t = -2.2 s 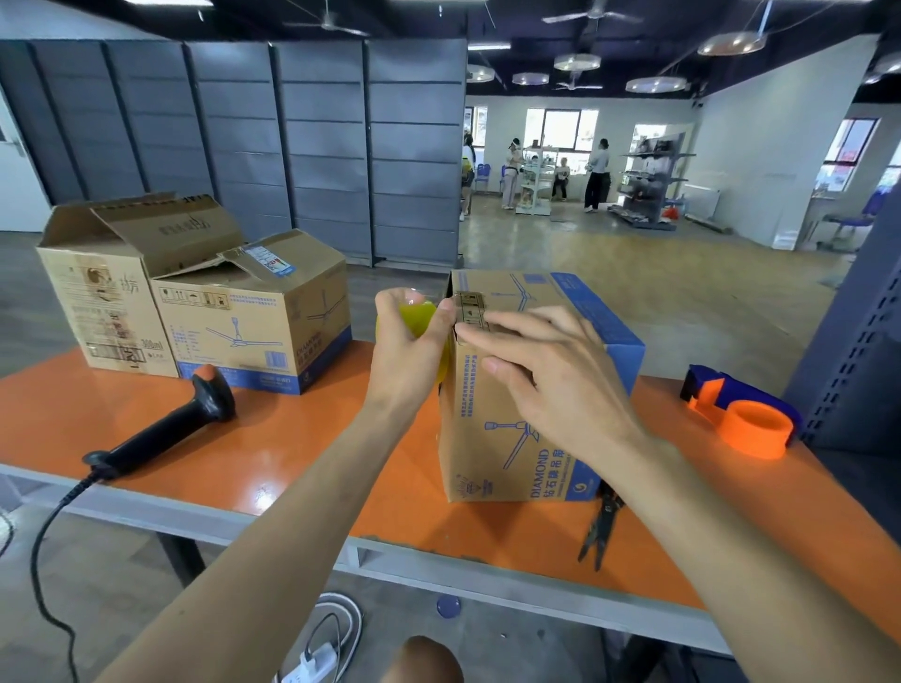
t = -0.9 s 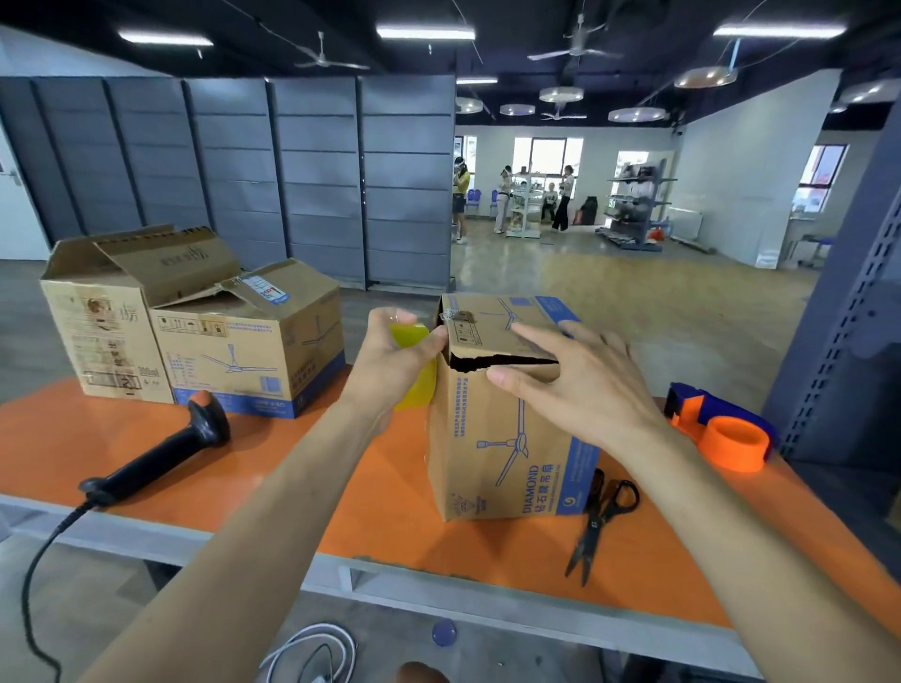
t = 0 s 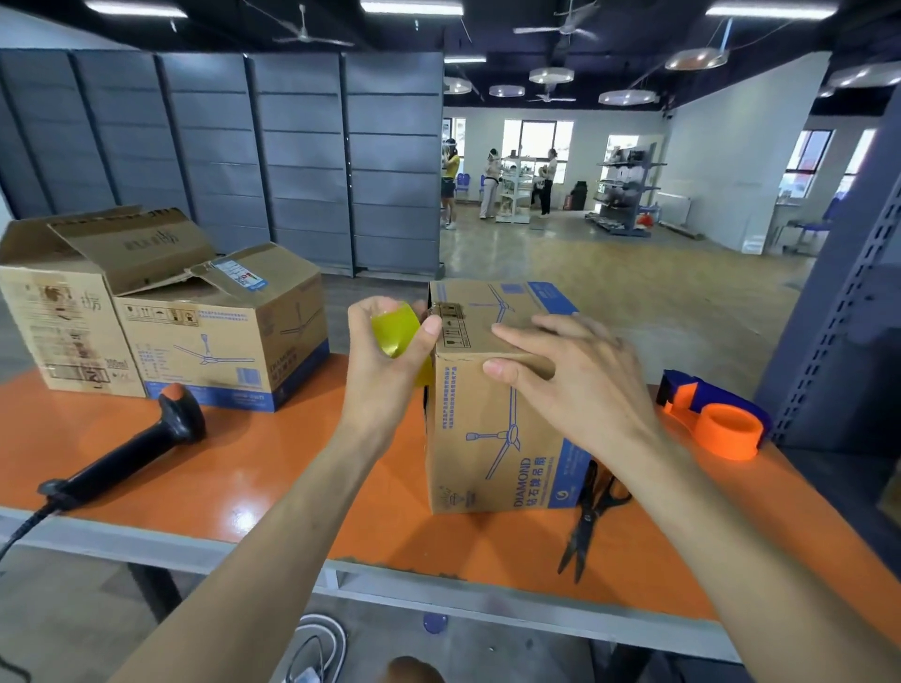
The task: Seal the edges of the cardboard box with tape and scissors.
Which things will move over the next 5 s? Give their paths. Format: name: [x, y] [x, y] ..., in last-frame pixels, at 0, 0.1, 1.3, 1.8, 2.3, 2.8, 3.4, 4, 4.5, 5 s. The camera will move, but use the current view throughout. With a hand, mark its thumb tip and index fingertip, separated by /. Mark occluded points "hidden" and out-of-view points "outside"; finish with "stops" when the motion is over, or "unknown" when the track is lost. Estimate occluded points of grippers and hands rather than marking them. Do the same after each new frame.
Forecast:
brown cardboard box with blue stripe: [510, 400] [511, 400] [511, 401] [511, 401] [507, 400] [510, 395] [366, 395] [368, 462] [343, 456] [369, 430]
yellow tape roll: [400, 344] [402, 336] [411, 348] [408, 346] [406, 351] [416, 344] [442, 171] [418, 201] [134, 301] [165, 297]
left hand: [434, 321]/[402, 312] [434, 330]/[405, 313] [444, 346]/[423, 323] [443, 344]/[418, 323] [436, 335]/[410, 315] [456, 352]/[420, 315] [463, 229]/[490, 170] [458, 257]/[479, 201] [218, 315]/[205, 275] [249, 306]/[238, 262]
right hand: [491, 359]/[495, 323] [493, 361]/[495, 324] [508, 356]/[500, 325] [509, 355]/[507, 318] [507, 358]/[511, 314] [518, 378]/[528, 313] [441, 361]/[455, 318] [449, 429]/[475, 333] [481, 345]/[462, 333] [476, 309]/[463, 325]

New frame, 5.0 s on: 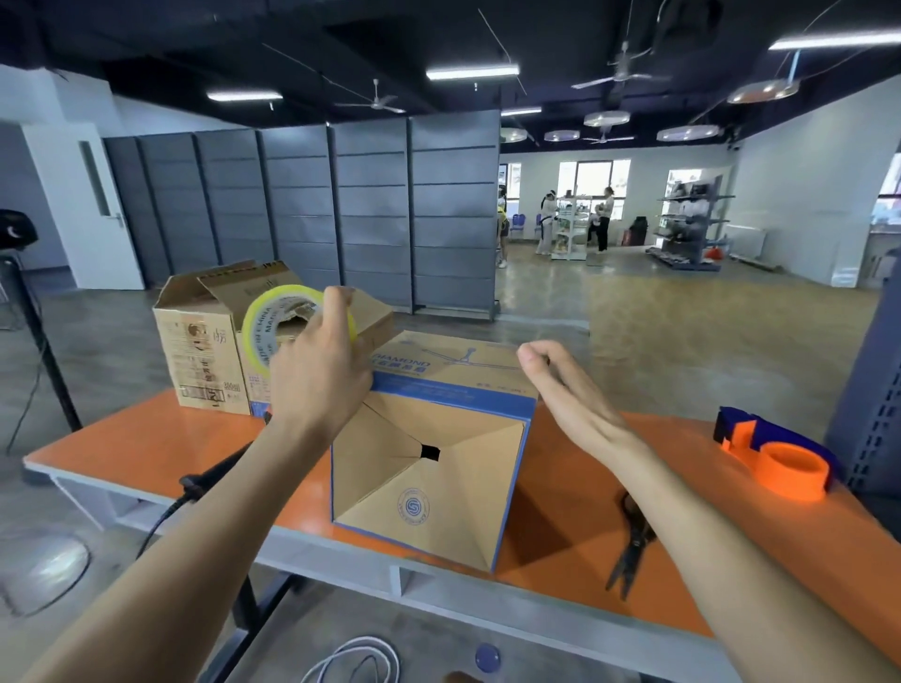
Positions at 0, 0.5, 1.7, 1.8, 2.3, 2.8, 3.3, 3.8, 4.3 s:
brown cardboard box with blue stripe: [436, 444] [479, 442] [458, 455] [462, 448] [470, 440] [454, 451] [448, 452] [442, 449] [436, 451]
yellow tape roll: [293, 334] [348, 341] [383, 422] [393, 434] [428, 451] [406, 457] [393, 467] [385, 471] [341, 414]
left hand: [348, 341]/[344, 308] [396, 334]/[378, 310] [413, 394]/[384, 378] [422, 411]/[392, 390] [449, 436]/[431, 413] [435, 435]/[408, 417] [422, 438]/[394, 423] [410, 440]/[376, 428] [394, 383]/[353, 376]
right hand: [526, 345]/[516, 358] [545, 348]/[535, 363] [498, 396]/[509, 370] [512, 390]/[514, 373] [507, 376]/[482, 366] [435, 399]/[442, 369] [433, 392]/[439, 366] [440, 386]/[436, 359] [473, 375]/[456, 353]

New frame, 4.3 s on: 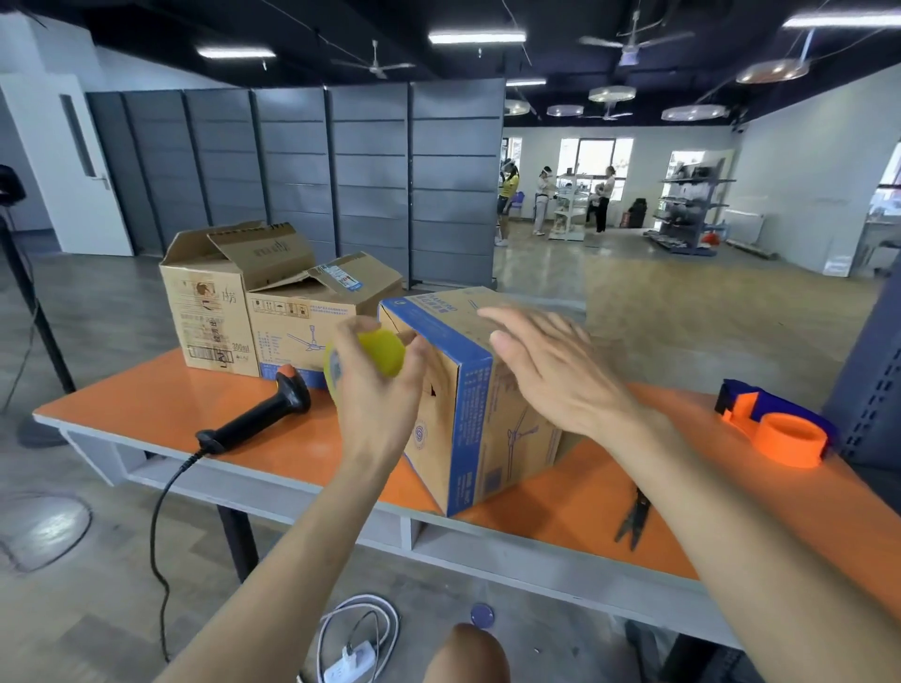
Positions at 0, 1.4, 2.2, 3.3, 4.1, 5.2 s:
brown cardboard box with blue stripe: [472, 399] [520, 390] stops
yellow tape roll: [369, 366] [512, 367] [600, 459] [593, 437] [600, 424] [596, 441]
left hand: [421, 338]/[381, 330] [523, 297]/[537, 300] [590, 379]/[607, 383] [564, 291]/[563, 289] [561, 302]/[563, 290] [546, 311]/[556, 301]
right hand: [502, 331]/[482, 311] [567, 352]/[544, 336] [580, 408]/[597, 392] [600, 371]/[611, 362] [608, 356]/[601, 358] [602, 372]/[594, 373]

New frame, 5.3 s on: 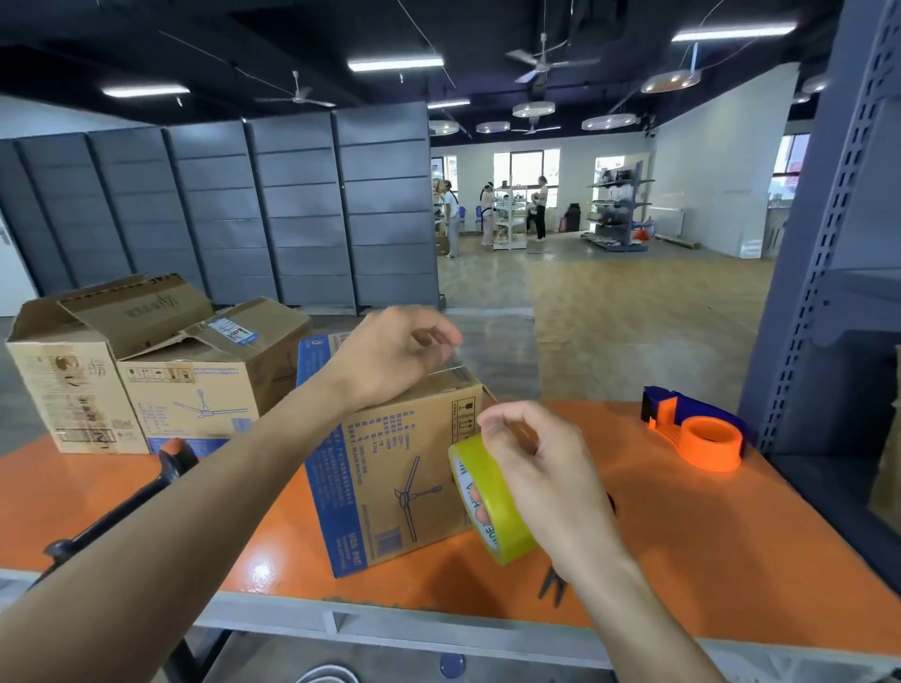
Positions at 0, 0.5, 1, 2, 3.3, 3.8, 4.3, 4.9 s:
brown cardboard box with blue stripe: [397, 453] [400, 451] [398, 453] [389, 448] [390, 442] stops
left hand: [447, 347]/[462, 343] [447, 403]/[480, 361] [448, 403]/[484, 365] [448, 407]/[473, 358] [442, 404]/[471, 369] [435, 403]/[473, 372] [438, 395]/[468, 361] [440, 398]/[476, 378]
right hand: [487, 424]/[475, 425] [500, 424]/[481, 424] [501, 417]/[480, 416] [479, 414]/[473, 435] [479, 415]/[476, 434] [484, 403]/[479, 413] [481, 402]/[474, 410] [482, 415]/[476, 427]

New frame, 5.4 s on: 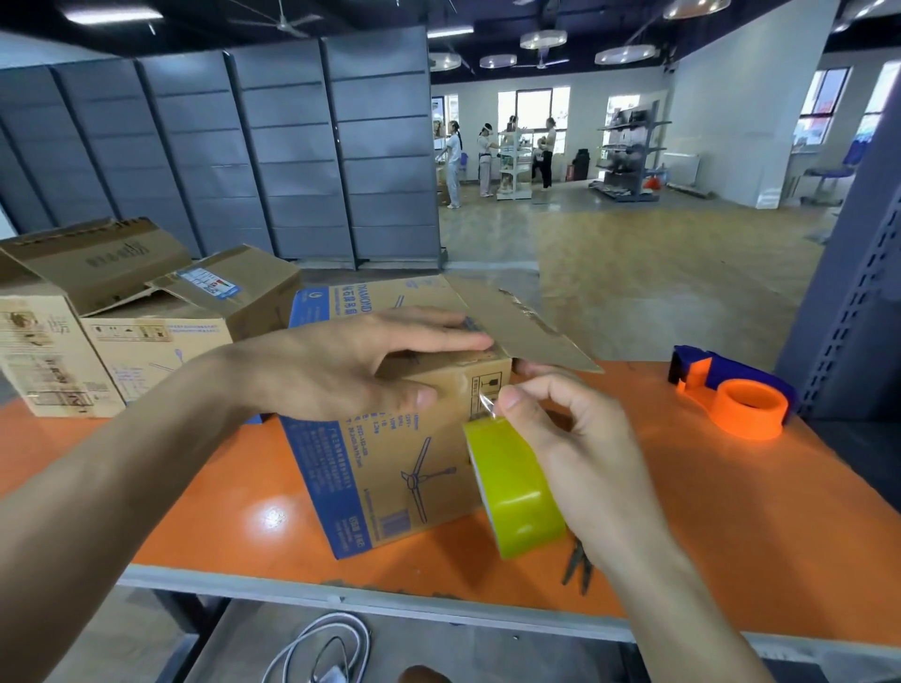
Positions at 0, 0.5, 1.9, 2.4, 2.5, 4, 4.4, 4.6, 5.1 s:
yellow tape roll: [515, 483] [512, 483] [489, 489] [490, 489] [492, 486] [498, 523] [497, 513] [496, 509] [501, 503]
black scissors: [581, 558] [581, 558] [581, 558] [581, 558] [581, 558] [593, 558] [592, 512] [610, 532] [650, 486]
left hand: [452, 385]/[495, 334] [424, 359]/[453, 327] [491, 371]/[514, 335] [503, 362]/[514, 332] [501, 363]/[515, 328] [474, 449]/[491, 448] [479, 438]/[492, 439] stops
right hand: [504, 393]/[498, 417] [501, 387]/[495, 408] [498, 400]/[484, 401] [478, 426]/[485, 392] [485, 427]/[507, 390] [591, 498]/[541, 478] [644, 498]/[588, 475] [657, 520]/[609, 500] [688, 499]/[659, 481]

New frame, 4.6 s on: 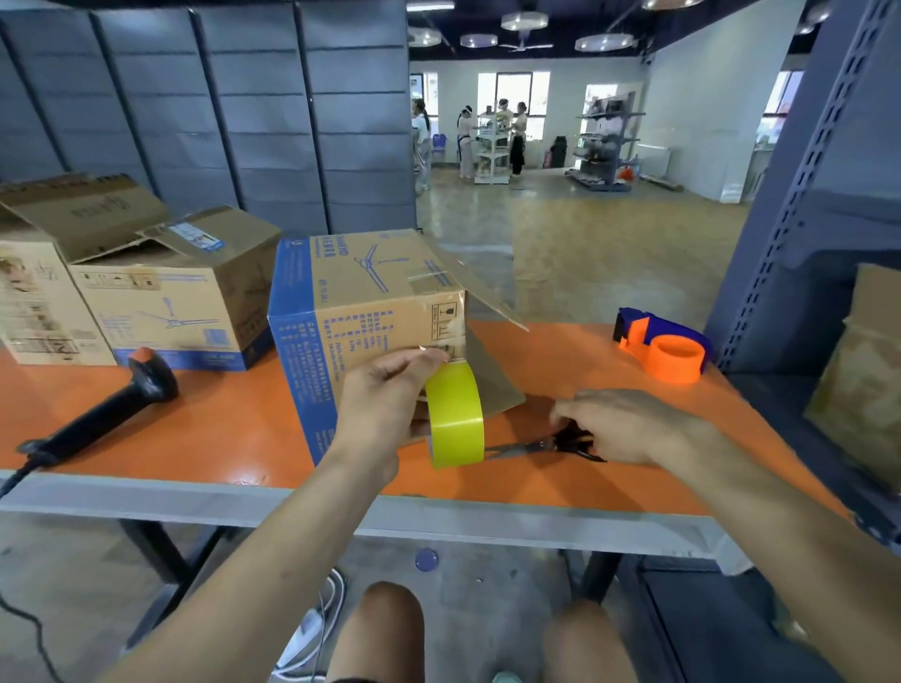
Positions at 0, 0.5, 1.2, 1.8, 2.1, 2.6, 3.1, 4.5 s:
yellow tape roll: [455, 415] [459, 411] [457, 413] [443, 418] [435, 421] [432, 420] [421, 421] [426, 397]
black scissors: [549, 445] [575, 396] [544, 346] [550, 353] [553, 437] stops
left hand: [439, 354]/[454, 358] [444, 356]/[453, 357] [446, 354]/[455, 356] [444, 352]/[452, 359] [440, 355]/[451, 361] [441, 352]/[453, 361] [434, 356]/[443, 364] [422, 320]/[427, 307]
right hand: [589, 438]/[552, 426] [608, 412]/[587, 398] [564, 368]/[538, 347] [571, 381]/[552, 359] [592, 449]/[562, 433] [437, 300]/[440, 270] [428, 297]/[419, 276] [459, 353]/[443, 368]

